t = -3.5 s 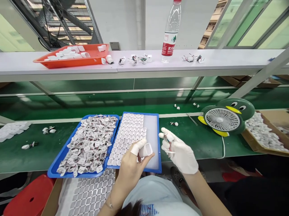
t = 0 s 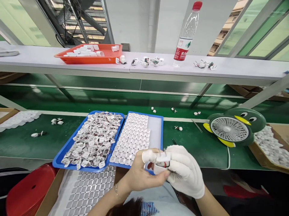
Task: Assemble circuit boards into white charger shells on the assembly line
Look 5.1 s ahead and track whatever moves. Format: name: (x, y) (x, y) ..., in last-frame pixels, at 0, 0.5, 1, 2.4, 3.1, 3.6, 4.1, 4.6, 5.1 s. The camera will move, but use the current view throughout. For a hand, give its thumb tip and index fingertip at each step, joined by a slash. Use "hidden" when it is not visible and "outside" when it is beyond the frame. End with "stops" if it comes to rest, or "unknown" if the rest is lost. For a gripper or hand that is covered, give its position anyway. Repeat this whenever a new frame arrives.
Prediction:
white charger shell: (161, 160) (156, 157) (156, 158) (64, 148) hidden hidden hidden hidden hidden
circuit board with wired plug cap: (164, 162) (158, 157) (159, 158) hidden hidden hidden hidden hidden hidden
white charger shell: hidden hidden hidden hidden hidden hidden hidden (149, 130) (165, 129)
circuit board with wired plug cap: (197, 113) (197, 113) (197, 113) (197, 113) (197, 113) (178, 104) (170, 100) (187, 109) (195, 114)
left hand: (168, 173)/(163, 163) (159, 166)/(158, 148) (161, 164)/(159, 153) (67, 143)/(64, 144) unknown
right hand: (164, 168)/(161, 161) (166, 174)/(160, 174) (167, 171)/(165, 168) unknown

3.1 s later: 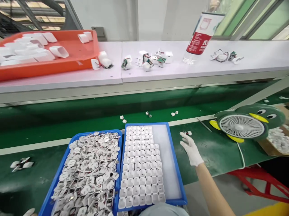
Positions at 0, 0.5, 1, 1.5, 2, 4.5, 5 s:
white charger shell: hidden hidden hidden (160, 149) (196, 162) outside outside
circuit board with wired plug cap: (174, 113) (176, 120) (177, 125) (209, 148) (249, 172) hidden outside
right hand: (182, 141)/(181, 133) (173, 120)/(168, 116) (173, 120)/(171, 117) (208, 147)/(199, 143) (241, 171)/(220, 159) unknown

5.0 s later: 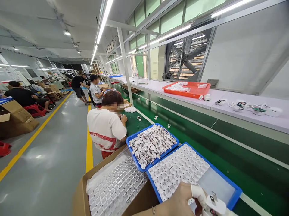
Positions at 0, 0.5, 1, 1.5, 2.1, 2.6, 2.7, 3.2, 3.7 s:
white charger shell: (209, 207) (216, 209) (226, 204) (232, 211) (227, 209) (210, 191) (209, 192) outside outside
circuit board with wired plug cap: (213, 204) (220, 210) (234, 211) outside outside hidden hidden hidden hidden
left hand: outside/(210, 213) outside/(222, 208) outside/(236, 200) outside/(240, 209) outside (211, 178)/(213, 192) (209, 179)/(212, 192) (236, 213)/outside outside

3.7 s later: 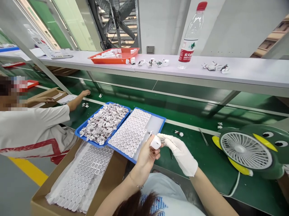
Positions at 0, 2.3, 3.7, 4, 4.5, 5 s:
white charger shell: (156, 143) (86, 120) hidden hidden hidden hidden
white charger shell: hidden hidden (148, 129) (164, 124) (186, 126) (184, 131)
circuit board with wired plug cap: (220, 125) (220, 125) (183, 124) (189, 134) (191, 149) (192, 151)
left hand: (154, 133)/(159, 139) (91, 119)/(90, 117) (152, 129)/(151, 128) (166, 126)/(161, 119) (188, 129)/(186, 121) (188, 133)/(185, 128)
right hand: (164, 139)/(158, 135) (162, 153)/(165, 150) (182, 112)/(184, 111) (198, 118)/(189, 116) (207, 127)/(203, 123) (207, 132)/(203, 127)

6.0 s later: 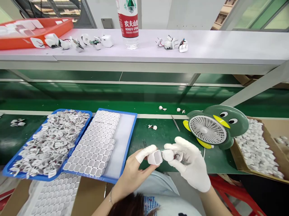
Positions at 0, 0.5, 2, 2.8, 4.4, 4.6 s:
white charger shell: (155, 158) (157, 156) (153, 160) (102, 149) hidden hidden
circuit board with wired plug cap: (169, 155) (167, 153) (157, 167) hidden hidden hidden
circuit board with wired plug cap: (180, 110) (180, 110) (180, 110) (180, 110) hidden (135, 152)
left hand: (155, 164)/(155, 146) (155, 160)/(159, 146) (154, 164)/(155, 150) (96, 144)/(99, 144) outside (62, 153)/(62, 148)
right hand: (168, 159)/(172, 141) (169, 157)/(163, 141) (165, 159)/(176, 151) (157, 148)/(158, 142) unknown

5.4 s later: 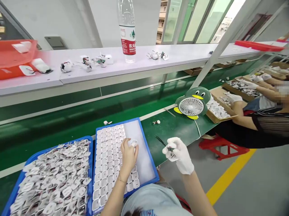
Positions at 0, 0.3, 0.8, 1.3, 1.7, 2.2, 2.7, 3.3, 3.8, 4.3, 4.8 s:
white charger shell: (133, 143) (137, 155) (131, 170) (134, 169) (137, 184) (135, 186) (136, 187) (136, 182) (137, 190) (139, 201) (145, 186)
circuit board with wired plug cap: (171, 150) (161, 152) (166, 153) (162, 155) (159, 167) (153, 168) (152, 169) (150, 164) (154, 166) (154, 175) (168, 147)
left hand: (137, 146)/(138, 143) (141, 160)/(134, 147) (141, 170)/(130, 167) (137, 176)/(132, 157) (137, 189)/(136, 174) (137, 192)/(135, 176) (139, 193)/(139, 179) (138, 191)/(132, 178) (144, 199)/(137, 184) (143, 204)/(133, 192) (147, 190)/(142, 172)
right hand: (171, 149)/(169, 142) (160, 149)/(156, 142) (160, 160)/(158, 149) (154, 171)/(153, 154) (155, 183)/(144, 180) (148, 184)/(133, 172) unknown

